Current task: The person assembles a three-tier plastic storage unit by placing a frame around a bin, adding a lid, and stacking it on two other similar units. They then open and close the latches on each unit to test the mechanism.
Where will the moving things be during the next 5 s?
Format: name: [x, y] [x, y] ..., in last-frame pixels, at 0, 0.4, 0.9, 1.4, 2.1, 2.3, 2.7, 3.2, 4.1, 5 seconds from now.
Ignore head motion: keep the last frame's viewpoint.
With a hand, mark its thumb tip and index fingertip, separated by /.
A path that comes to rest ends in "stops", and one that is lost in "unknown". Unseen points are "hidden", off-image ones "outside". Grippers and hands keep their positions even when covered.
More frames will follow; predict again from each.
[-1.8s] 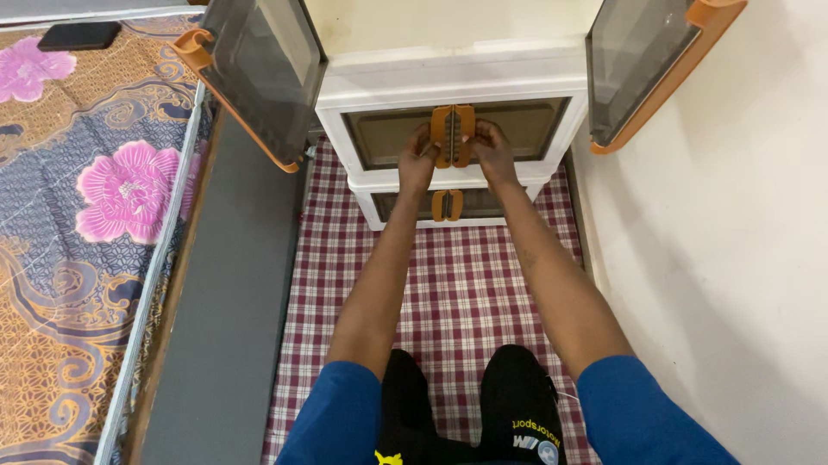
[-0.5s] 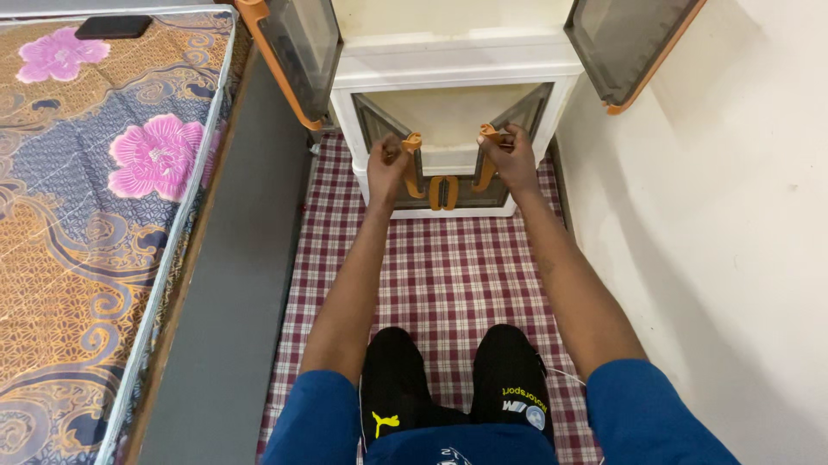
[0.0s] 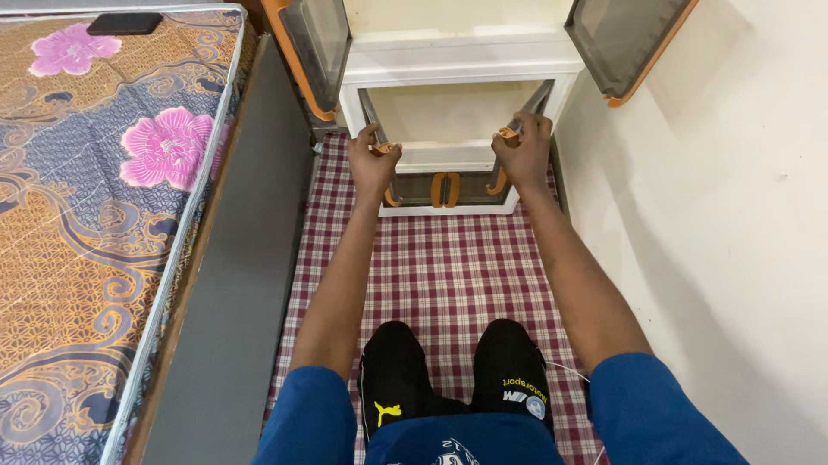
smoky cabinet door with orange handle: [375, 139] [368, 142] [366, 149] [371, 152] [367, 149] [366, 146] [359, 140] [363, 126] [384, 150] [371, 146]
smoky cabinet door with orange handle: [523, 129] [531, 135] [547, 144] [562, 146] [558, 141] [557, 140] [549, 132] [546, 111] [569, 135] [568, 139]
left hand: [398, 147]/[374, 124] [373, 152]/[359, 132] [362, 156]/[350, 135] [357, 154]/[346, 138] [355, 153]/[344, 135] [351, 153]/[342, 135] [347, 153]/[340, 133] [355, 148]/[349, 130] [371, 177]/[359, 152] [427, 256]/[426, 252]
right hand: [497, 136]/[520, 110] [522, 141]/[538, 120] [555, 154]/[568, 130] [562, 154]/[575, 129] [554, 158]/[565, 131] [552, 158]/[565, 130] [564, 151]/[573, 124] [566, 144]/[575, 119] [565, 178]/[580, 169] [503, 249]/[510, 240]

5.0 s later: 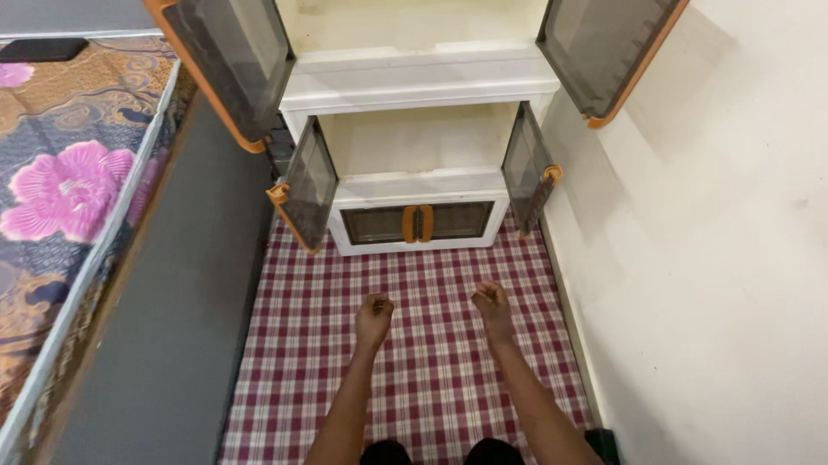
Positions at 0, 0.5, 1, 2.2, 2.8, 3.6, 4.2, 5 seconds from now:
smoky cabinet door with orange handle: [380, 225] [380, 225] [380, 225] [366, 236] [346, 246] [325, 247] [333, 252] [333, 252]
smoky cabinet door with orange handle: [454, 221] [454, 221] [454, 221] [470, 234] [478, 239] [500, 235] [502, 240] [505, 241]
left hand: [387, 302]/[386, 298] [398, 250]/[391, 230] [413, 239]/[405, 228] [388, 263]/[384, 266] [352, 278]/[349, 275] [322, 277]/[305, 266] [320, 281]/[289, 262] [207, 200]/[193, 187]
right hand: [474, 292]/[482, 281] [436, 249]/[446, 228] [426, 241]/[435, 226] [450, 256]/[452, 252] [476, 266]/[477, 264] [516, 261]/[525, 252] [522, 259]/[538, 247] [625, 174]/[637, 165]

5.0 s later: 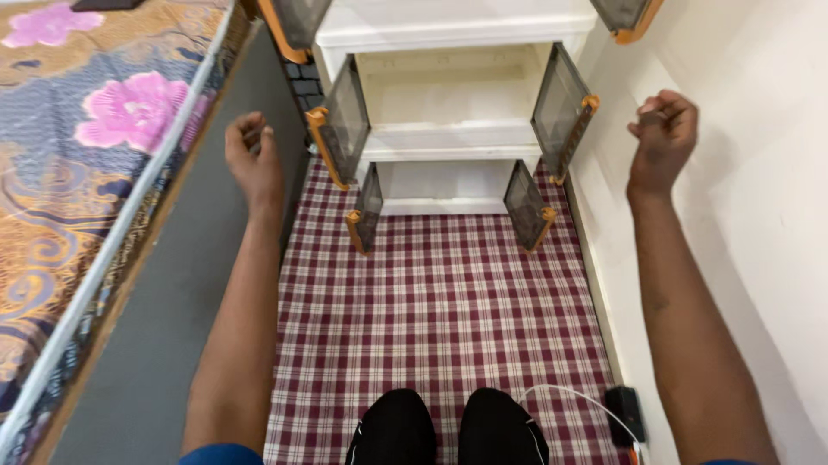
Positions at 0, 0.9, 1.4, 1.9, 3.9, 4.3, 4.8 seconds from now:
smoky cabinet door with orange handle: [295, 21] [295, 21] outside outside hidden hidden hidden
smoky cabinet door with orange handle: [627, 13] [627, 13] outside outside hidden hidden hidden
smoky cabinet door with orange handle: [563, 111] [563, 111] [563, 111] [563, 111] [563, 111] [563, 111] [578, 122]
left hand: [268, 129]/[258, 117] outside outside outside outside/[346, 8] [288, 116]/[289, 107] [305, 161]/[309, 136]
right hand: [647, 105]/[658, 98] outside outside outside outside [636, 85]/[650, 71] [625, 128]/[620, 113]

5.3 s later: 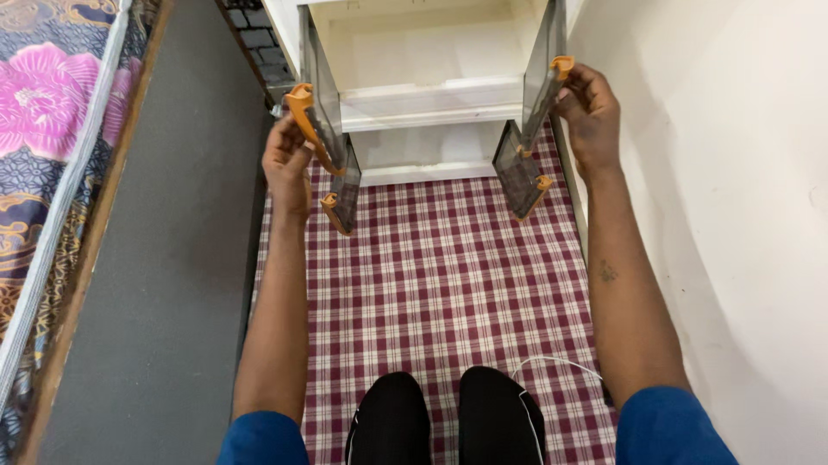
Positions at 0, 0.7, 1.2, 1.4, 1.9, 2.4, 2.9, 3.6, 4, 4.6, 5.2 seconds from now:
smoky cabinet door with orange handle: [320, 93] [367, 56] [374, 34] [376, 35] [379, 46] [376, 48] [375, 48] [368, 48] stops
smoky cabinet door with orange handle: [543, 78] [522, 42] [505, 33] [505, 33] [498, 45] [497, 46] [503, 44] [483, 40] stops
smoky cabinet door with orange handle: [344, 191] [344, 191] [344, 191] [344, 191] [344, 191] [344, 191] [344, 191] [344, 191] [344, 191] [338, 182] [354, 174]
smoky cabinet door with orange handle: [520, 176] [520, 176] [520, 176] [520, 176] [520, 176] [520, 176] [520, 176] [520, 176] [520, 176] [504, 169] [490, 165]
left hand: [310, 143]/[296, 113] [400, 102]/[395, 90] [423, 68]/[420, 57] [424, 62]/[421, 52] [423, 62]/[418, 49] [420, 56]/[413, 48] [418, 48]/[414, 54] [379, 90]/[375, 89] [317, 167]/[311, 164] [333, 204]/[322, 188] [355, 201]/[353, 185]
right hand: [561, 90]/[564, 66] [491, 70]/[496, 59] [450, 45]/[462, 42] [448, 43]/[458, 39] [445, 39]/[453, 35] [445, 33]/[450, 32] [456, 27]/[457, 33] [475, 56]/[482, 52] [526, 127]/[529, 125] [520, 179]/[525, 168] [499, 183]/[498, 172]

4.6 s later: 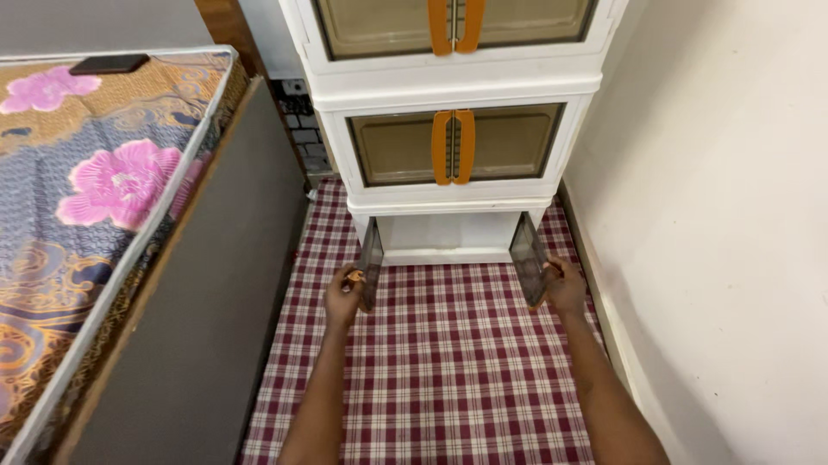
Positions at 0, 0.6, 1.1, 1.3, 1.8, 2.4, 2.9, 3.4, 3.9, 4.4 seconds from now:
smoky cabinet door with orange handle: [367, 264] [383, 257] [397, 255] [401, 253] [408, 245] stops
smoky cabinet door with orange handle: [529, 260] [515, 256] [503, 252] [500, 249] [493, 240] [494, 234] stops
left hand: [360, 283]/[351, 266] [382, 280]/[381, 265] [409, 275]/[408, 266] [421, 272]/[420, 263] [443, 259]/[440, 254] [450, 244]/[448, 240] [452, 241]/[450, 235] [451, 240]/[449, 235] [449, 240]/[447, 233] [444, 239]/[443, 232]
right hand: [546, 267]/[551, 257] [525, 270]/[524, 259] [493, 275]/[495, 262] [482, 272]/[485, 262] [469, 260]/[470, 252] [463, 247]/[462, 240] [463, 243]/[466, 236] [461, 240]/[463, 233] stops

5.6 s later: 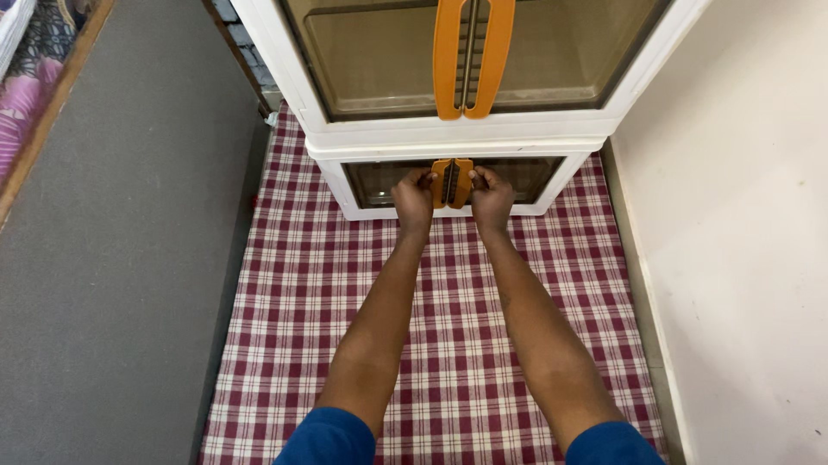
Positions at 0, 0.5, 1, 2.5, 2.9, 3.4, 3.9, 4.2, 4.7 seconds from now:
left hand: [430, 177]/[432, 171] [434, 173]/[434, 168] [432, 173]/[433, 167] outside outside outside outside outside [313, 100]/[269, 56]
right hand: [470, 171]/[474, 167] [473, 168]/[476, 165] [472, 168]/[474, 165] outside outside outside outside outside [572, 74]/[642, 23]

